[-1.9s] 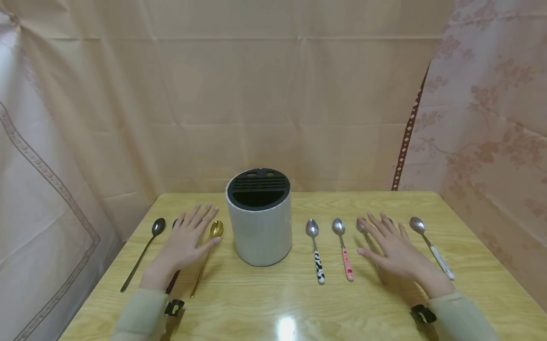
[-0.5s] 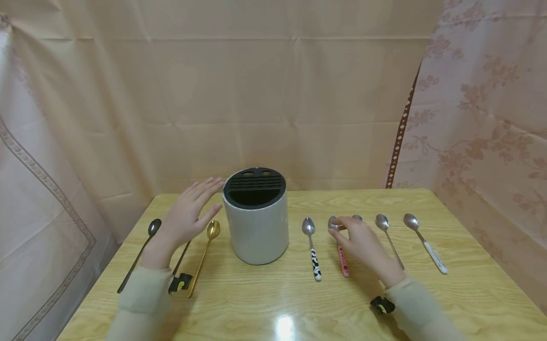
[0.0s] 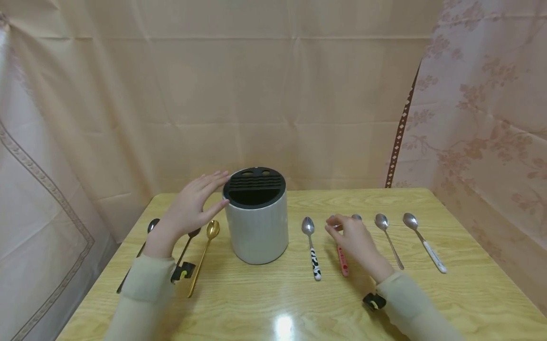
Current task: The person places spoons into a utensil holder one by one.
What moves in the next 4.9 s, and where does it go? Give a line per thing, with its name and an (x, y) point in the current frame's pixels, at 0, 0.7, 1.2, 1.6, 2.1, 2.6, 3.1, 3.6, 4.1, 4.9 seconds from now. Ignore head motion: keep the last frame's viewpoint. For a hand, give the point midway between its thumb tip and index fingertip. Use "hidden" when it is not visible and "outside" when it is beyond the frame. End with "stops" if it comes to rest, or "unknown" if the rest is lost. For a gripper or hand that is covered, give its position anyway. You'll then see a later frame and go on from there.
right hand: (327, 225) (319, 228) (316, 234) (314, 239) (311, 241) (312, 244) (311, 246) (311, 246) (311, 247) (310, 240)

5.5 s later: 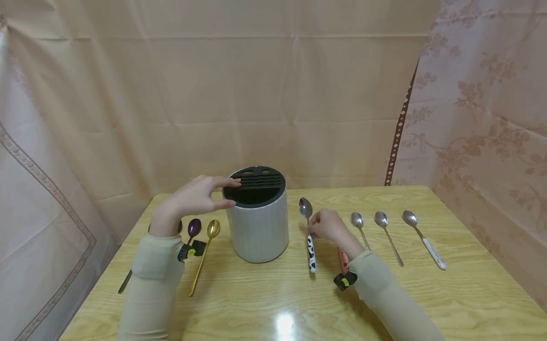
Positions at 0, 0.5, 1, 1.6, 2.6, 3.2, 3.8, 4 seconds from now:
spoon with black-and-white cow-print handle: (309, 235) (309, 228) (308, 220) (306, 212) (297, 187) (292, 176) (289, 160) (285, 157)
right hand: (309, 229) (308, 220) (307, 213) (306, 204) (298, 182) (293, 170) (289, 155) (285, 152)

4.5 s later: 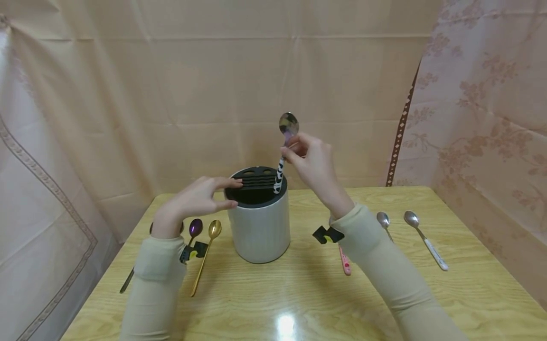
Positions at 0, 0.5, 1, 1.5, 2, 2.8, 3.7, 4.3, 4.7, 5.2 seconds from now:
spoon with black-and-white cow-print handle: (282, 155) (280, 163) (279, 166) (280, 172) (280, 178) (280, 185) (251, 199) stops
right hand: (284, 149) (280, 155) (279, 158) (279, 166) (280, 172) (280, 181) (287, 183) (312, 188) (320, 198) (329, 212)

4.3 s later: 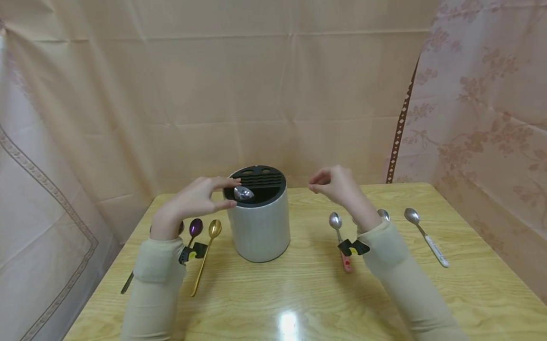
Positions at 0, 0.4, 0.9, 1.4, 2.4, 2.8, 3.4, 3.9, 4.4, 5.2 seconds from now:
right hand: (311, 186) (319, 197) (328, 210) (333, 217) (339, 232) stops

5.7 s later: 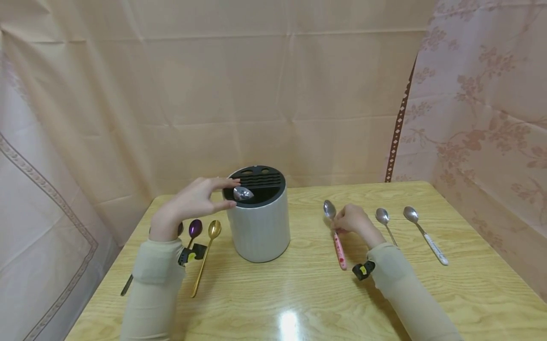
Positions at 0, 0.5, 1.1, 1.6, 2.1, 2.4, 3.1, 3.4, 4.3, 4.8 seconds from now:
spoon with pink handle: (336, 234) (330, 228) (326, 220) (321, 212) (318, 204) (315, 200) (308, 190) (305, 185) (291, 171) (287, 161)
right hand: (334, 226) (330, 220) (324, 211) (320, 204) (316, 197) (314, 193) (307, 183) (303, 179) (292, 166) (286, 157)

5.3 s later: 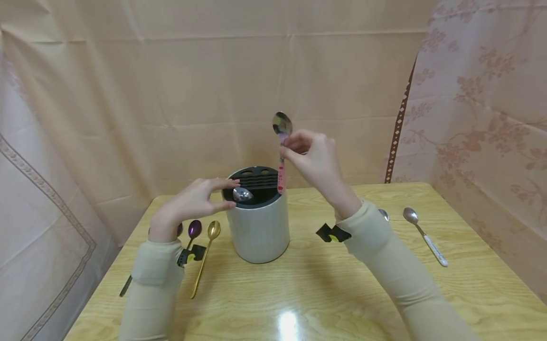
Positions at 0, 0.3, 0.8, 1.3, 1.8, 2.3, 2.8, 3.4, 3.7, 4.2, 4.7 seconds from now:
spoon with pink handle: (282, 155) (279, 155) (277, 160) (276, 163) (275, 165) (274, 170) (275, 174) (275, 177) (274, 178) (274, 182) (274, 186)
right hand: (282, 149) (281, 149) (279, 154) (277, 158) (275, 160) (273, 164) (274, 169) (274, 172) (274, 173) (274, 178) (275, 182)

